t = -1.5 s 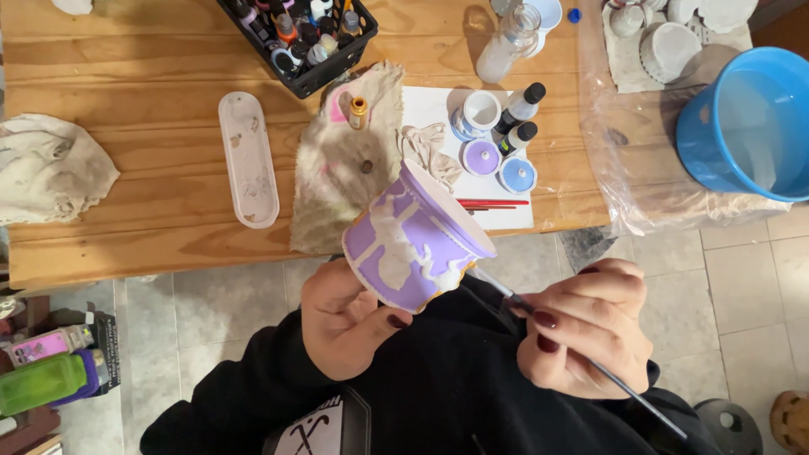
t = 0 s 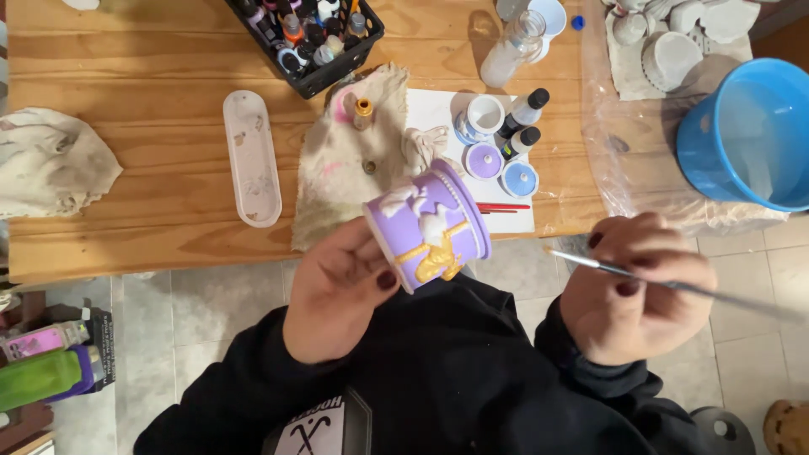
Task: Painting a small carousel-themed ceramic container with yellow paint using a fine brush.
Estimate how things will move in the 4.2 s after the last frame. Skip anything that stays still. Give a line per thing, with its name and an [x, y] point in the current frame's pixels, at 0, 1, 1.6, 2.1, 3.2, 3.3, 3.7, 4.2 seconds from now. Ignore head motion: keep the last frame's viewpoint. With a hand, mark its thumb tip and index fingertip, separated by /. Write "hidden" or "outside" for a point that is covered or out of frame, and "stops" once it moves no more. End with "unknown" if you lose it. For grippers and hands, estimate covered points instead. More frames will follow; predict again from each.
purple carousel ceramic container: [427, 227] [429, 280] [433, 282] [407, 251] [428, 256] stops
fine black paintbrush: [670, 284] [544, 137] [708, 142] [452, 152] [580, 196] [574, 198] stops
left hand: [391, 276]/[408, 209] [389, 267]/[429, 256] [387, 330]/[409, 303] [361, 251]/[394, 233] [416, 227]/[430, 226] [416, 227]/[430, 233] [419, 225]/[425, 239] [415, 224]/[422, 236]
right hand: [625, 285]/[644, 266] [513, 208]/[513, 207] [739, 135]/[729, 126] [437, 181]/[435, 175] [523, 235]/[528, 229] [515, 233]/[523, 227] [507, 238]/[516, 224] [504, 237]/[513, 223]

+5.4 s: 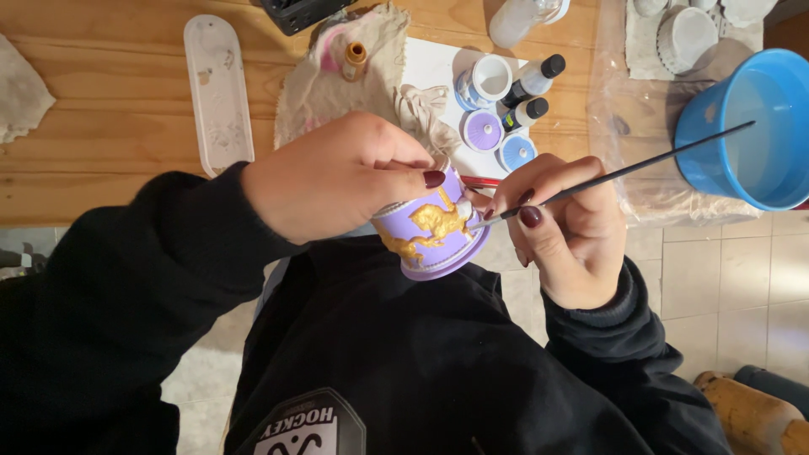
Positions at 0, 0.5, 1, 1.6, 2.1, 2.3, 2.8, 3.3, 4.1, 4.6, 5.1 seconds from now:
purple carousel ceramic container: [431, 224] [430, 223] [428, 222] [429, 223] [430, 222] [430, 222] [429, 223] [428, 222] [348, 184] [303, 168] [307, 163]
fine black paintbrush: [613, 176] [609, 174] [607, 174] [608, 174] [608, 170] [608, 170] [607, 171] [608, 171] [575, 105] [389, 129] [386, 134]
left hand: [429, 185]/[434, 196] [430, 186]/[435, 197] [425, 186]/[433, 190] [422, 185]/[432, 193] [424, 187]/[432, 196] [422, 187]/[433, 195] [419, 188]/[430, 198] [425, 187]/[433, 201] [271, 171]/[322, 155] [263, 187]/[284, 174] [275, 182]/[292, 169]
right hand: [527, 210]/[540, 197] [526, 214]/[537, 200] [527, 213]/[538, 206] [526, 215]/[536, 201] [526, 213]/[537, 200] [525, 212]/[536, 207] [529, 211]/[536, 202] [526, 208]/[536, 194] [535, 114]/[535, 103] [381, 133]/[378, 127] [377, 138]/[376, 132]

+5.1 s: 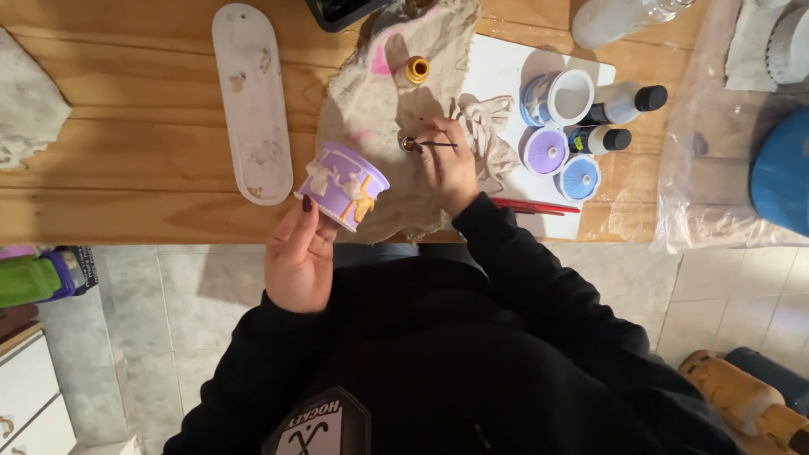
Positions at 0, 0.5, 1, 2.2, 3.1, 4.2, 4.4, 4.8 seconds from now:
purple carousel ceramic container: [343, 186] [394, 197] [494, 299] [521, 346] [523, 348] [518, 377] [513, 370] [510, 365]
fine black paintbrush: [432, 143] [691, 243] outside outside outside outside outside outside
left hand: [307, 208]/[325, 191] [354, 238]/[378, 216] [436, 358]/[467, 314] [461, 416]/[497, 362] [464, 417]/[500, 368] [490, 454]/[497, 439] [484, 443]/[495, 429] [481, 437]/[494, 419]
right hand: [421, 146]/[421, 139] [638, 231]/[638, 215] outside outside outside outside outside outside

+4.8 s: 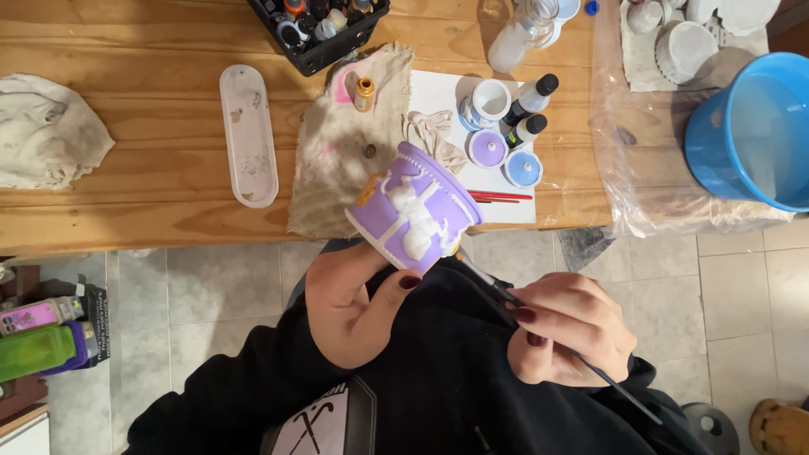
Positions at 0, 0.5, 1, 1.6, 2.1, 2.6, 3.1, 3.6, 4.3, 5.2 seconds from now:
purple carousel ceramic container: [413, 210] [420, 212] [425, 212] [423, 210] [424, 210] [420, 209] [415, 207] [422, 212] [418, 209] [312, 174]
fine black paintbrush: [560, 339] [552, 329] [548, 262] [564, 294] [557, 306] [551, 324] [535, 320] [554, 322] [559, 319] [428, 156]
left hand: [407, 270]/[415, 256] [389, 258]/[403, 228] [383, 250]/[406, 219] [379, 247]/[401, 223] [384, 247]/[404, 220] [386, 249]/[403, 224] [389, 248]/[403, 230] [382, 245]/[402, 224] [392, 251]/[405, 228] [310, 208]/[312, 192]
right hand: [525, 316]/[536, 305] [521, 303]/[527, 296] [549, 261]/[533, 248] [557, 296]/[549, 277] [545, 298]/[536, 281] [528, 308]/[529, 293] [507, 303]/[511, 287] [529, 302]/[527, 287] [541, 305]/[540, 288] [414, 164]/[406, 159]

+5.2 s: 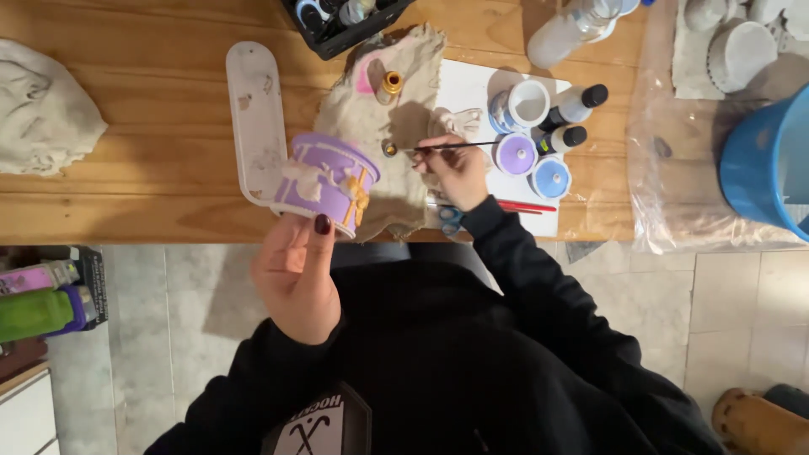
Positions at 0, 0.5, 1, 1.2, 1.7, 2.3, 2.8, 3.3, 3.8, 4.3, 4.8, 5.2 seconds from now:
purple carousel ceramic container: [326, 183] [333, 171] [338, 178] [339, 180] [379, 182] [441, 238] stops
fine black paintbrush: [449, 147] [427, 164] [423, 166] [423, 165] [584, 188] [638, 348] [630, 369] [628, 371] [627, 372] [628, 373] [625, 377] [626, 379]
left hand: [322, 226]/[324, 203] [331, 192]/[339, 180] [336, 200]/[347, 194] [337, 202]/[347, 193] [384, 223]/[392, 200] [466, 307]/[459, 280] [471, 311]/[456, 285] [472, 316]/[455, 284] [470, 313]/[455, 286] [470, 315]/[459, 282] [470, 312]/[463, 281] [469, 308]/[456, 286]
right hand: [433, 154]/[424, 147] [409, 162]/[410, 157] [408, 164]/[408, 160] [406, 163]/[408, 158] [553, 189]/[556, 185] [549, 314]/[572, 312] [545, 319]/[568, 317] [544, 319]/[567, 317] [542, 319]/[563, 320] [543, 322]/[564, 319] [536, 324]/[559, 322] [538, 326]/[559, 323]

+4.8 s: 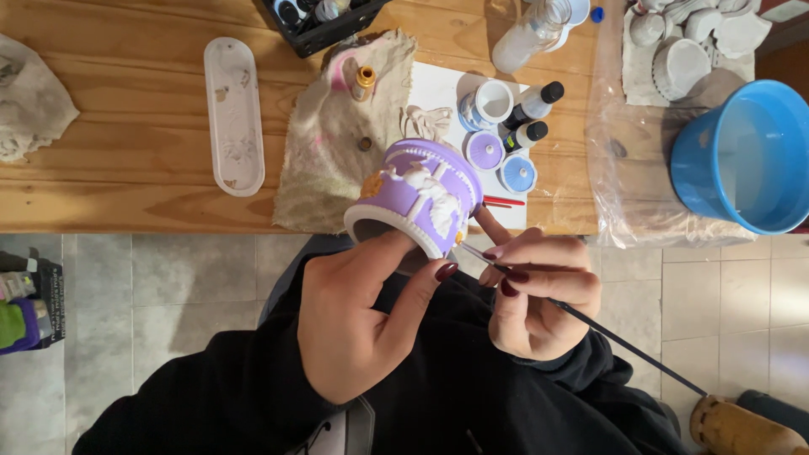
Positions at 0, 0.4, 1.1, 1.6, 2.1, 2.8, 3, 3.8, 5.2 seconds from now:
purple carousel ceramic container: [415, 200] [415, 200] [415, 202] [415, 203] [414, 205] [416, 203] [417, 201] [420, 199] [433, 209]
fine black paintbrush: [582, 317] [582, 319] [584, 318] [584, 316] [580, 318] [589, 310] [583, 310] [592, 306] [589, 298]
left hand: [443, 265]/[435, 238] [442, 263]/[429, 245] [435, 262]/[433, 245] [433, 259]/[433, 240] [431, 260]/[430, 244] [433, 261]/[432, 242] [436, 266]/[430, 241] [437, 270]/[434, 243] [410, 255]/[429, 218]
right hand: [503, 280]/[523, 275] [504, 282]/[522, 277] [505, 290]/[527, 277] [506, 285]/[527, 273] [509, 282]/[528, 275] [516, 279]/[533, 274] [507, 277]/[524, 268] [514, 275]/[534, 268] [521, 266]/[545, 259]

